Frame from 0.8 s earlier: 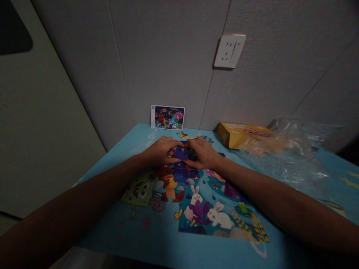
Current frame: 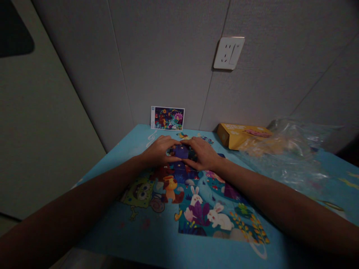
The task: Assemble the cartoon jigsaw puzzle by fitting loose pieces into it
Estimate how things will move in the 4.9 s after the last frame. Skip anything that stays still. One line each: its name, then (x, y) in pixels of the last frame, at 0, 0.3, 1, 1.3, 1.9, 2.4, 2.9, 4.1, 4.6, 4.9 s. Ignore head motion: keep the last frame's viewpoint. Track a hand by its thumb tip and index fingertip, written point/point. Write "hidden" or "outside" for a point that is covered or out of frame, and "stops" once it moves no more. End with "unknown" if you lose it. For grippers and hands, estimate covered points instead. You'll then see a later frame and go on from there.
dark blue puzzle piece: (182, 152) (182, 152) (181, 156) (181, 157) (181, 159) (181, 158) (181, 159) (165, 141) (159, 145) (163, 150)
left hand: (180, 159)/(180, 146) (180, 159)/(181, 145) (179, 165)/(180, 151) (180, 166)/(180, 153) (180, 167)/(180, 154) (180, 167)/(181, 154) (180, 167)/(180, 154) (163, 145)/(168, 136) (161, 140)/(166, 143) (167, 146)/(169, 140)
right hand: (183, 160)/(181, 144) (183, 160)/(182, 147) (182, 166)/(182, 152) (182, 167)/(182, 153) (182, 168)/(182, 154) (182, 169)/(182, 154) (182, 169)/(182, 154) (186, 150)/(182, 138) stops

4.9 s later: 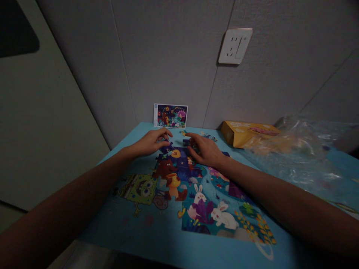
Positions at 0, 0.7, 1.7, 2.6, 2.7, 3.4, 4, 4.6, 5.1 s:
dark blue puzzle piece: (166, 148) (166, 149) (166, 147) (167, 148) (167, 148) (166, 149) (166, 146) (164, 143) (164, 140)
left hand: (170, 143)/(172, 138) (168, 144)/(174, 147) (165, 142)/(172, 141) (168, 146)/(174, 143) (168, 147)/(175, 144) (170, 155)/(172, 147) (169, 147)/(172, 145) (167, 145)/(170, 142) (166, 144)/(170, 141)
right hand: (190, 148)/(186, 136) (190, 147)/(186, 136) (190, 149)/(185, 140) (190, 148)/(185, 142) (190, 148)/(185, 142) (190, 148)/(185, 142) (197, 140)/(196, 137) (190, 144)/(191, 141) (202, 143)/(198, 139)

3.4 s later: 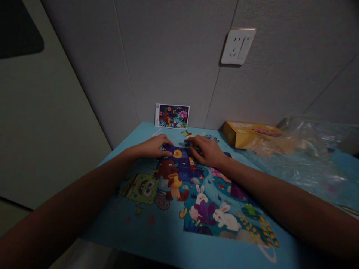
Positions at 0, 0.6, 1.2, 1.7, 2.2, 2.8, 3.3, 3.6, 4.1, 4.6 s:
dark blue puzzle piece: (168, 149) (168, 146) (166, 143) (166, 140) stops
yellow flower puzzle piece: (187, 134) (187, 134) (187, 134) (187, 134) (187, 134) (183, 130) (188, 159) (188, 157) (180, 196) (180, 213)
left hand: (172, 155)/(174, 148) (171, 147)/(174, 145) (169, 145)/(172, 142) (167, 144)/(172, 141) (167, 140)/(170, 139) (164, 136)/(168, 133) (184, 149)/(187, 147) (186, 155)/(189, 149) (183, 172)/(174, 170) (183, 170)/(174, 167)
right hand: (192, 149)/(187, 142) (199, 140)/(197, 137) (191, 145)/(193, 141) (204, 143)/(199, 139) (200, 141)/(197, 141) (183, 135)/(186, 130) (189, 154)/(192, 159) (188, 155)/(190, 158) (175, 189)/(186, 192) (177, 202)/(182, 201)

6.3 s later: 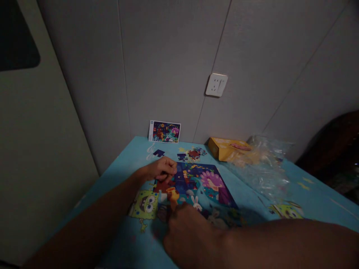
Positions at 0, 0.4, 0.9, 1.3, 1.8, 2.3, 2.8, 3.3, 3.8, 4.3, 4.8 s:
left hand: (176, 174)/(169, 174) (176, 169)/(169, 170) (176, 169)/(167, 170) (177, 169)/(169, 170) (174, 171)/(167, 172) (177, 171)/(169, 174) (162, 149)/(160, 151) (162, 156)/(158, 150) (158, 155)/(157, 153) (158, 157)/(157, 153) (159, 158)/(160, 154)
right hand: (170, 247)/(179, 253) (185, 188)/(196, 198) (190, 180)/(199, 193) (186, 182)/(193, 192) (179, 181)/(186, 189) (186, 170)/(190, 181) (198, 161)/(198, 162) (198, 167)/(197, 166) (198, 168)/(197, 169) stops

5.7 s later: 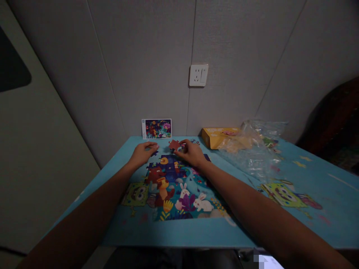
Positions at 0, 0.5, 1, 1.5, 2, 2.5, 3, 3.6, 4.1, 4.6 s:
reddish-brown puzzle piece: (176, 146) (163, 162) (163, 159) (155, 179) (151, 187) (150, 173) (154, 168) (151, 183) (151, 187) (150, 193)
left hand: (158, 147)/(158, 145) (165, 156)/(165, 160) (164, 153)/(165, 153) (157, 176)/(158, 173) (151, 184)/(150, 181) (158, 165)/(156, 165) (156, 161)/(158, 159) (150, 178)/(143, 177) (147, 183)/(149, 180) (151, 184)/(145, 181)
right hand: (174, 152)/(180, 145) (166, 157)/(169, 159) (166, 159)/(169, 161) (153, 178)/(165, 183) (157, 185)/(160, 184) (156, 177)/(165, 180) (156, 170)/(162, 175) (154, 183)/(159, 186) (153, 180)/(159, 185) (155, 189)/(155, 184)

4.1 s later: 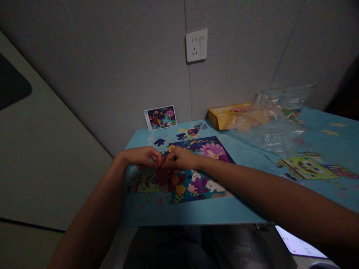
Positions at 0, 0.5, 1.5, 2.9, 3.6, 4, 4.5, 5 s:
left hand: (157, 171)/(158, 169) (161, 171)/(155, 170) (166, 161)/(155, 165) (165, 158)/(159, 161) (165, 158)/(159, 162) (159, 175)/(151, 172) stops
right hand: (163, 168)/(169, 172) (165, 176)/(166, 171) (165, 189)/(162, 172) (165, 171)/(159, 171) (165, 181)/(156, 179) (171, 163)/(166, 163) (169, 171)/(169, 168) (169, 169)/(170, 167)

